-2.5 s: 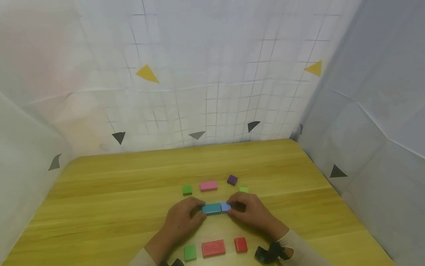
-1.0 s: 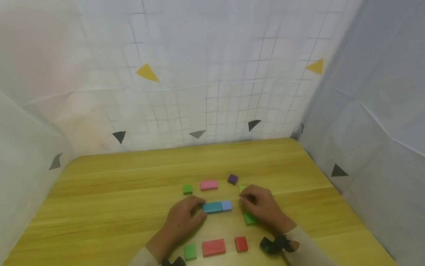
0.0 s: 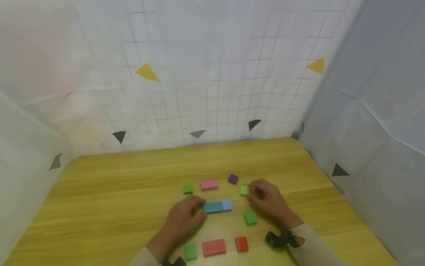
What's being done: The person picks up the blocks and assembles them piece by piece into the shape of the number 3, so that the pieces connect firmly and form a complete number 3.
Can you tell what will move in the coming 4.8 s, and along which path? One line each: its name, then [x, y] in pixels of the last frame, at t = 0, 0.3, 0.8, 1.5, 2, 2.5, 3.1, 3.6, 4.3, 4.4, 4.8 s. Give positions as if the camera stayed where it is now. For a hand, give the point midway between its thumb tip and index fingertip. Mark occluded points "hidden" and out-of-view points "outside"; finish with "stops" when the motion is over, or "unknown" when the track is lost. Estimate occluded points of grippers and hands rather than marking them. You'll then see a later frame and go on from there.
lime green square block: [244, 191] [245, 191] [244, 191] [242, 192] [241, 193] [241, 193] [237, 194] [235, 194] stops
right hand: [253, 192] [252, 194] [251, 194] [249, 194] [248, 195] [248, 196] [245, 196] [243, 196] [241, 196] stops

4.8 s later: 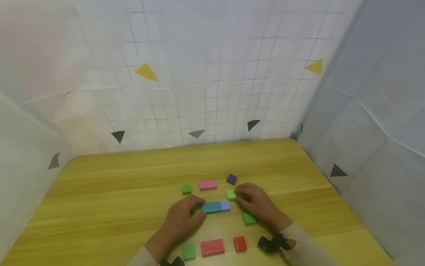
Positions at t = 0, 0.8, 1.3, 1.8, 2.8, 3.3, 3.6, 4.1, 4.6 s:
right hand: [238, 197] [236, 197] [236, 198] [238, 197] [245, 204] [249, 209] [249, 213] [253, 216] [254, 219]

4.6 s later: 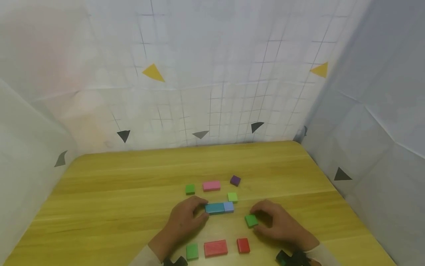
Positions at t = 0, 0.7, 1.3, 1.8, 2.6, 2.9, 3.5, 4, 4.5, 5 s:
green square block: [251, 220] [251, 221] [251, 221] [250, 219] [249, 219] [249, 219] [248, 219] [246, 218] [243, 217] [241, 217]
right hand: [257, 220] [259, 222] [258, 221] [258, 221] [256, 220] [256, 220] [255, 220] [253, 219] [251, 218] [248, 218]

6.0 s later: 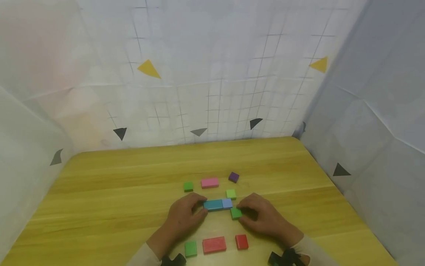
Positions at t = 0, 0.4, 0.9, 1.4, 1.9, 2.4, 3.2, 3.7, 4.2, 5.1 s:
right hand: [242, 214] [242, 214] [241, 214] [242, 211] [246, 212] [249, 218] [248, 229] [247, 235] [247, 241] [246, 239]

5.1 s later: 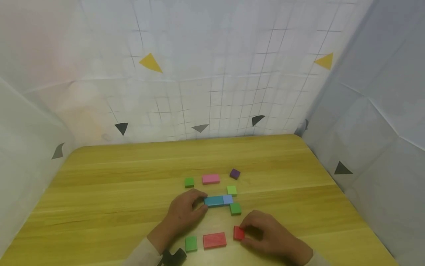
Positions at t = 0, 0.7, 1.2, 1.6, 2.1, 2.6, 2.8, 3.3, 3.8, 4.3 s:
red square block: [239, 233] [238, 231] [238, 228] [238, 227] [238, 226] [238, 224] stops
right hand: [246, 235] [246, 234] [246, 232] [245, 230] [245, 228] stops

